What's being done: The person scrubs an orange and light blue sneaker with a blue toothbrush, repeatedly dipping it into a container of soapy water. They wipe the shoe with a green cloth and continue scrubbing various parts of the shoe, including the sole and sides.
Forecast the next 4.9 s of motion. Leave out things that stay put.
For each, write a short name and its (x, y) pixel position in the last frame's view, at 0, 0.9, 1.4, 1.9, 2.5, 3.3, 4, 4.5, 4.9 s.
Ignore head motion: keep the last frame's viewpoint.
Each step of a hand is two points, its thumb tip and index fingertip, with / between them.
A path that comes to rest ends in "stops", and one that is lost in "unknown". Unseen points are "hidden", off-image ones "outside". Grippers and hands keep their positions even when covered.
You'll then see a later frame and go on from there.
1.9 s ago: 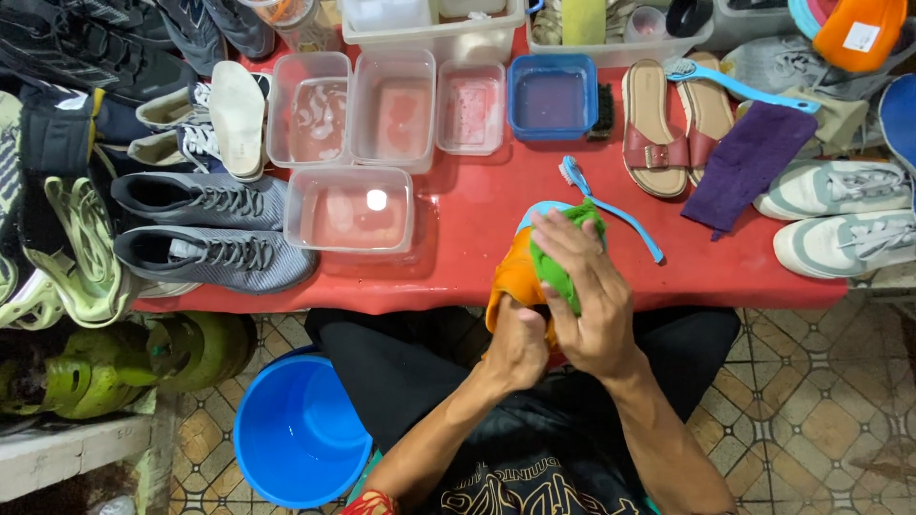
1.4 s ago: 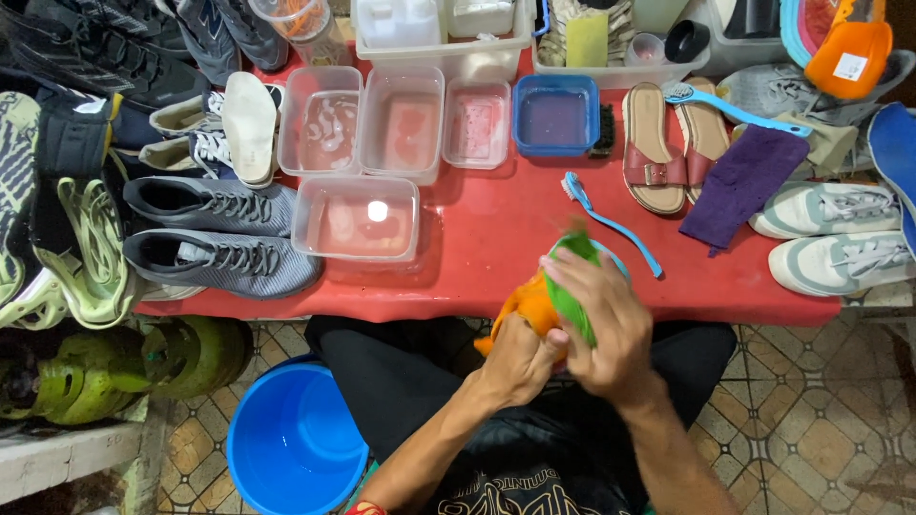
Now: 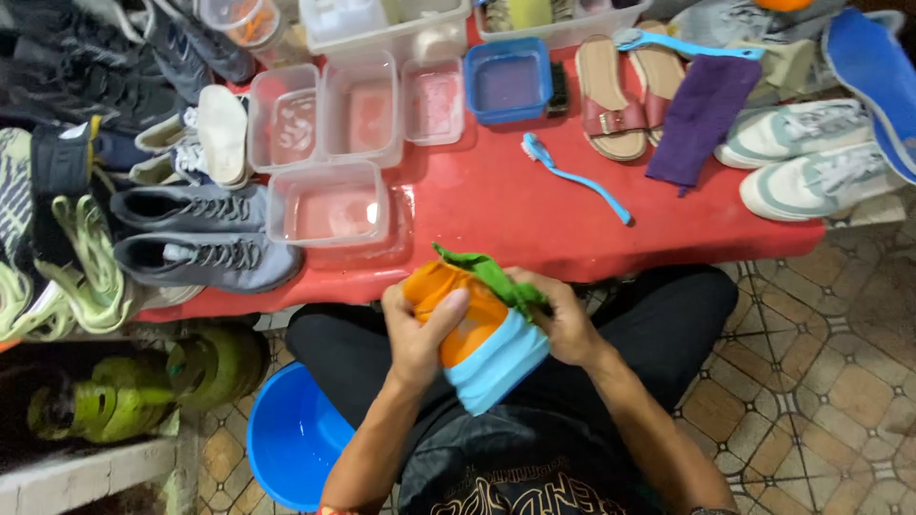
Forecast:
orange and light blue sneaker: (479, 332) (373, 341) (391, 268) (418, 251) (427, 267) (390, 284) (419, 252) (428, 256) (430, 261)
green cloth: (498, 280) (768, 179) (730, 197) stops
light blue long-handled toothbrush: (577, 177) (577, 177) (577, 177) (577, 177) (577, 177) (394, 124) (441, 164) (481, 280) (487, 286)
left hand: (466, 290)/(457, 310) (298, 313)/(321, 331) (283, 241)/(311, 234) (315, 219)/(340, 217) (393, 246)/(386, 247) (362, 282)/(357, 281) (386, 242)/(380, 251) (388, 253)/(382, 274) (390, 262)/(380, 282)
right hand: (508, 296)/(490, 278) (718, 169)/(797, 149) (531, 250)/(513, 210) (468, 321)/(503, 216) (532, 205)/(545, 178) (405, 129)/(397, 129) (456, 176)/(431, 166) (488, 295)/(463, 285) (496, 299)/(476, 290)

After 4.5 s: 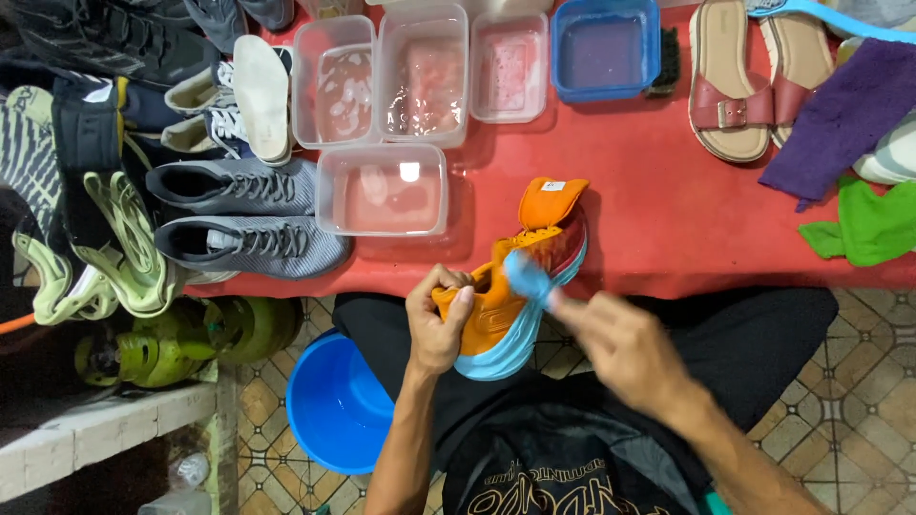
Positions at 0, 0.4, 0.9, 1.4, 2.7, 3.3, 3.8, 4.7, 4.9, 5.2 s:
orange and light blue sneaker: (515, 286) (515, 289) (517, 287) (509, 291) (515, 282) (515, 282) (516, 287) (524, 283) (518, 271) (523, 269)
light blue long-handled toothbrush: (565, 308) (569, 310) (582, 287) (574, 184) (571, 290) (571, 300) (561, 288) (556, 317) (556, 312) (549, 316)
left hand: (470, 281)/(459, 302) (471, 289)/(456, 308) (465, 287)/(455, 307) (448, 289)/(441, 309) (470, 269)/(457, 291) (458, 273)/(446, 295) (461, 284)/(441, 301) (465, 276)/(450, 299) (439, 255)/(439, 285) (450, 255)/(467, 278)
right hand: (574, 326)/(545, 313) (579, 328)/(557, 316) (592, 311)/(576, 299) (581, 198)/(568, 179) (576, 304)/(562, 294) (564, 307)/(545, 293) (567, 294)/(541, 264) (555, 328)/(531, 291) (555, 319)/(533, 291) (542, 322)/(524, 304)

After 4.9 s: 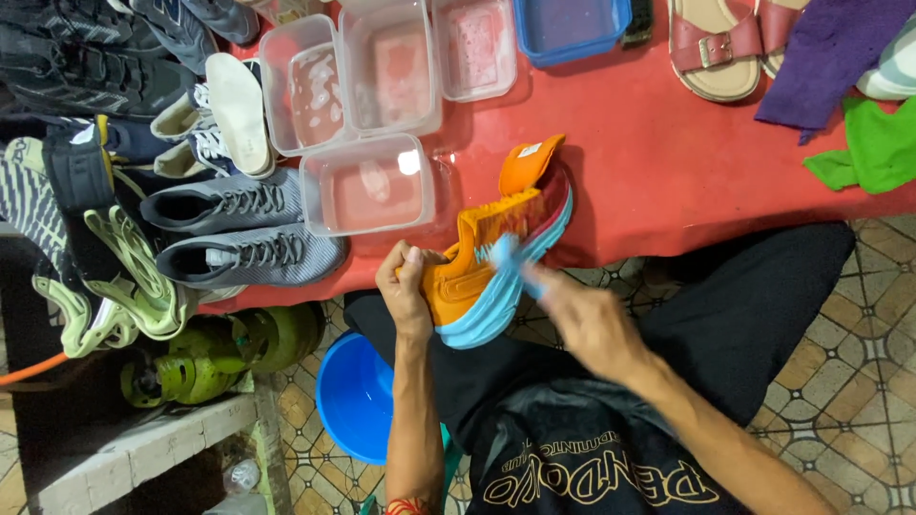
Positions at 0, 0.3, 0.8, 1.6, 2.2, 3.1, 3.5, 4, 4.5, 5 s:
orange and light blue sneaker: (498, 250) (502, 248) (497, 248) (499, 259) (479, 274) (522, 239) (530, 226) (517, 239) (517, 238) (504, 241)
light blue long-handled toothbrush: (537, 288) (527, 292) (516, 324) (498, 113) (409, 96) (619, 265) (594, 275) (607, 275) (593, 262) (601, 226)
left hand: (415, 245)/(421, 275) (425, 244)/(448, 264) (421, 240)/(448, 261) (436, 264)/(448, 285) (447, 277)/(451, 279) (486, 186)/(494, 209) (490, 178)/(514, 204) (459, 201)/(481, 229) (463, 207)/(482, 234) (425, 227)/(450, 243)
right hand: (536, 294)/(512, 269) (520, 300)/(502, 283) (519, 335)/(491, 317) (500, 128)/(486, 108) (404, 110)/(388, 93) (612, 281)/(575, 240) (595, 283)/(556, 260) (584, 275)/(561, 253) (567, 258)/(548, 221) (528, 243)/(535, 221)

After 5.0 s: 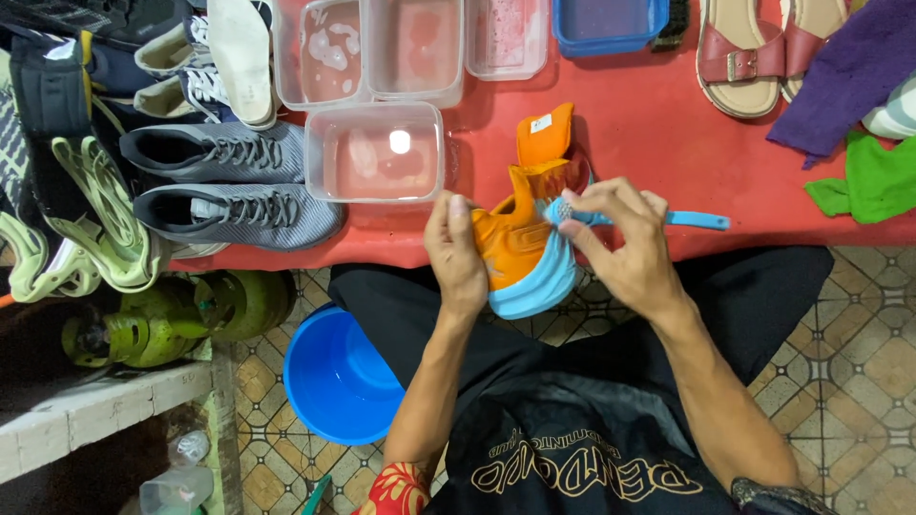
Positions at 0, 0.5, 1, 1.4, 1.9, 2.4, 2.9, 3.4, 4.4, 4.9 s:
orange and light blue sneaker: (532, 222) (515, 234) (509, 244) (501, 253) (483, 240) (558, 206) (582, 216) (574, 194) (560, 199) (547, 206)
light blue long-handled toothbrush: (637, 217) (599, 223) (625, 216) (547, 47) (485, 20) (710, 175) (737, 183) (696, 216) (664, 236) (631, 228)
left hand: (453, 197)/(475, 218) (451, 232)/(467, 259) (467, 255)/(454, 286) (446, 262)/(437, 288) (425, 225)/(419, 261) (534, 161)/(548, 179) (542, 179)/(581, 187) (551, 166)/(568, 164) (534, 171)/(547, 161) (520, 200)/(513, 233)
right hand: (558, 226)/(567, 205) (521, 247)/(527, 229) (529, 234)/(536, 227) (449, 88)/(455, 73) (392, 89)/(405, 73) (576, 222)/(581, 189) (608, 202)/(622, 176) (575, 256)/(580, 230) (560, 265)/(571, 243) (561, 225)/(573, 214)

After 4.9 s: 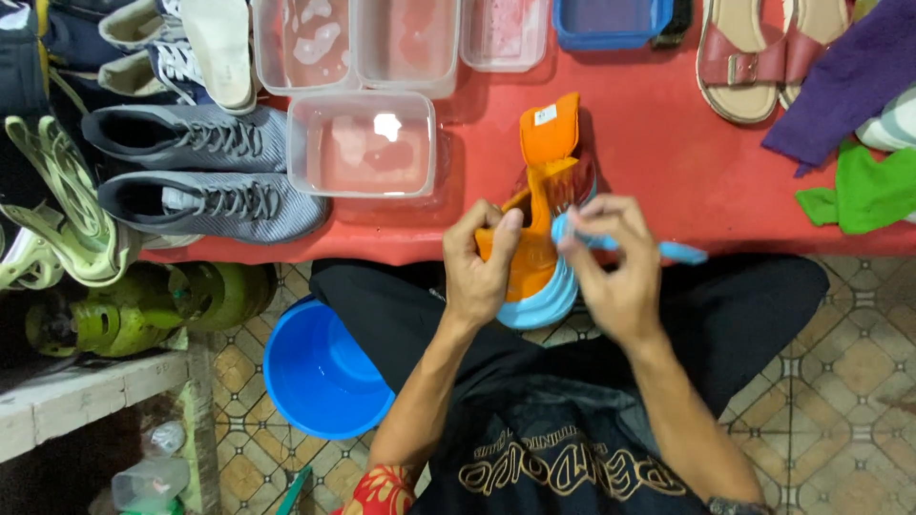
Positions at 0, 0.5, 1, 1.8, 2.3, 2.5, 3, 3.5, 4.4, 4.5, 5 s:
orange and light blue sneaker: (544, 217) (512, 224) (499, 235) (592, 177) (593, 194) (584, 195) (540, 213) (525, 218) (544, 215) (546, 219) (574, 204)
light blue long-handled toothbrush: (630, 245) (626, 207) (660, 206) (743, 201) (735, 208) (708, 199) (640, 207) (608, 224) (609, 236) (597, 253) (687, 230)
left hand: (517, 211)/(507, 244) (450, 214)/(451, 251) (473, 220)/(470, 256) (588, 143)/(598, 164) (583, 159)/(599, 180) (569, 160)/(588, 181) (468, 212)/(490, 225) (460, 225)/(471, 252) (485, 255)/(479, 283) (493, 264)/(483, 291) (538, 275)/(509, 291)
right hand: (557, 237)/(570, 226) (537, 219)/(544, 219) (444, 35)/(435, 30) (612, 228)/(627, 202) (618, 250)/(626, 242) (627, 250)/(634, 220) (572, 221)/(583, 208) (527, 252)/(534, 256) (520, 267)/(526, 262) (511, 297)/(516, 292) (609, 215)/(624, 200)

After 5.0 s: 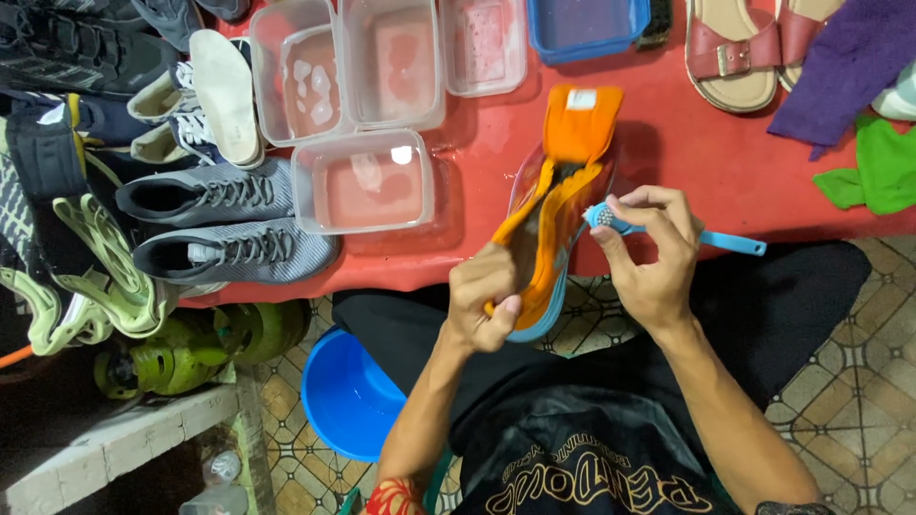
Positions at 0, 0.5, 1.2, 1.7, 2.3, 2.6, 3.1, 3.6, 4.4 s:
orange and light blue sneaker: (551, 222) (560, 197) (560, 187) (570, 191) (563, 195) (549, 195) (535, 213) (516, 222) (556, 212)
light blue long-handled toothbrush: (676, 232) (689, 231) (633, 229) (661, 240) (627, 233) (641, 214) (447, 13) (530, 43) (690, 179)
left hand: (522, 296)/(502, 313) (526, 273)/(514, 278) (522, 269)/(522, 261) (574, 242)/(556, 225) (526, 208)/(524, 211) (520, 206)/(520, 208) (532, 209)/(531, 196) (503, 202)/(509, 183) (522, 203)/(543, 194)
right hand: (594, 225)/(608, 209) (603, 224)/(617, 205) (539, 244)/(551, 235) (585, 225)/(591, 215) (530, 258)/(533, 255) (550, 213)/(562, 204) (382, 97)/(387, 77) (431, 120)/(437, 102) (567, 193)/(577, 183)

